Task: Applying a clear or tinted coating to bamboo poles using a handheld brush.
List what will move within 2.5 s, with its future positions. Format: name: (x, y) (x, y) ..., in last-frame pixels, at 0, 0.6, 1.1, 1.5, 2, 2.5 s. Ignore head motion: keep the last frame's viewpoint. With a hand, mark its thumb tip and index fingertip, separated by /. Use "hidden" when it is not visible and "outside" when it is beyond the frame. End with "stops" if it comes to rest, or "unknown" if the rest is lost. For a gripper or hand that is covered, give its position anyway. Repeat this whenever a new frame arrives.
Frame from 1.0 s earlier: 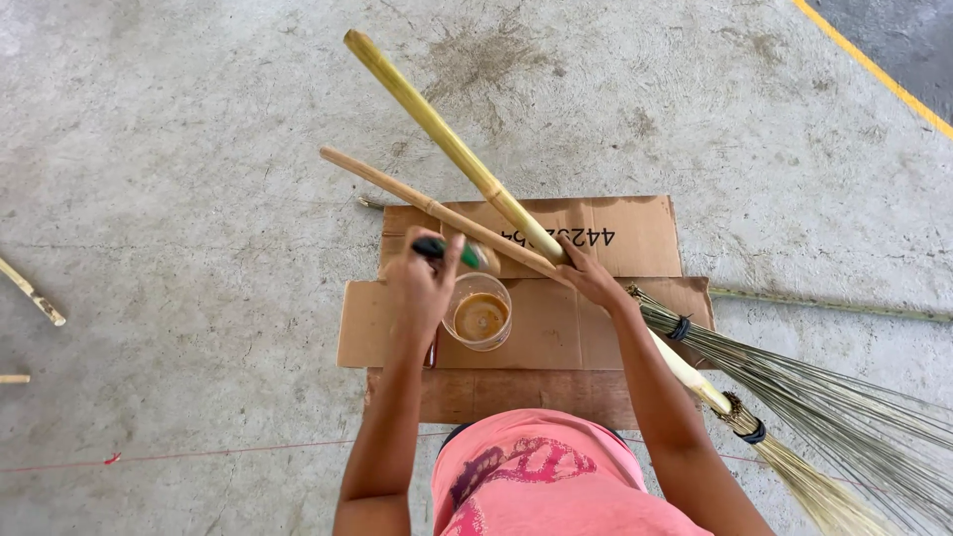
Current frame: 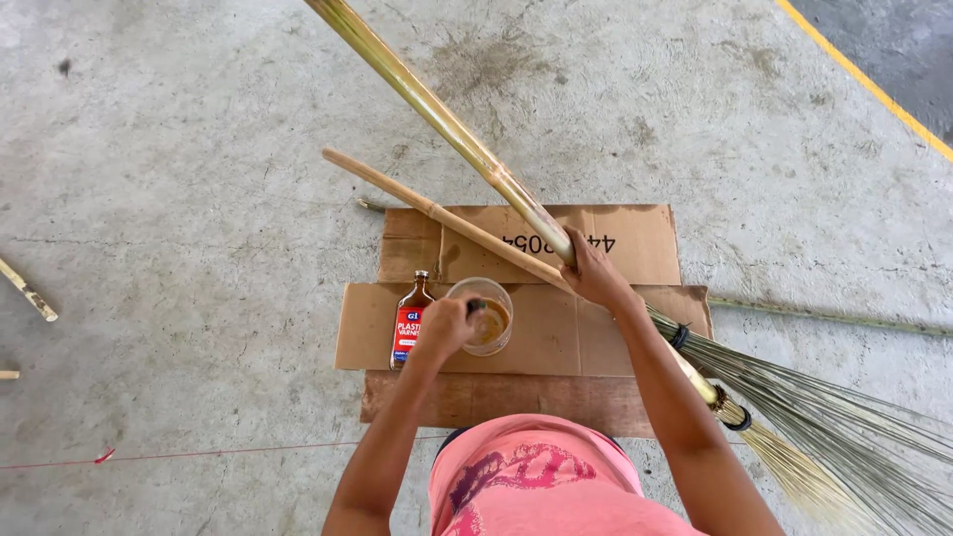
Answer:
green and black paintbrush: (475, 307) (458, 253) (479, 252) (477, 244) stops
left hand: (479, 315)/(476, 302) (442, 271)/(437, 259) (478, 269)/(471, 257) (481, 260)/(475, 248) (481, 257)/(474, 247) (486, 250)/(479, 241)

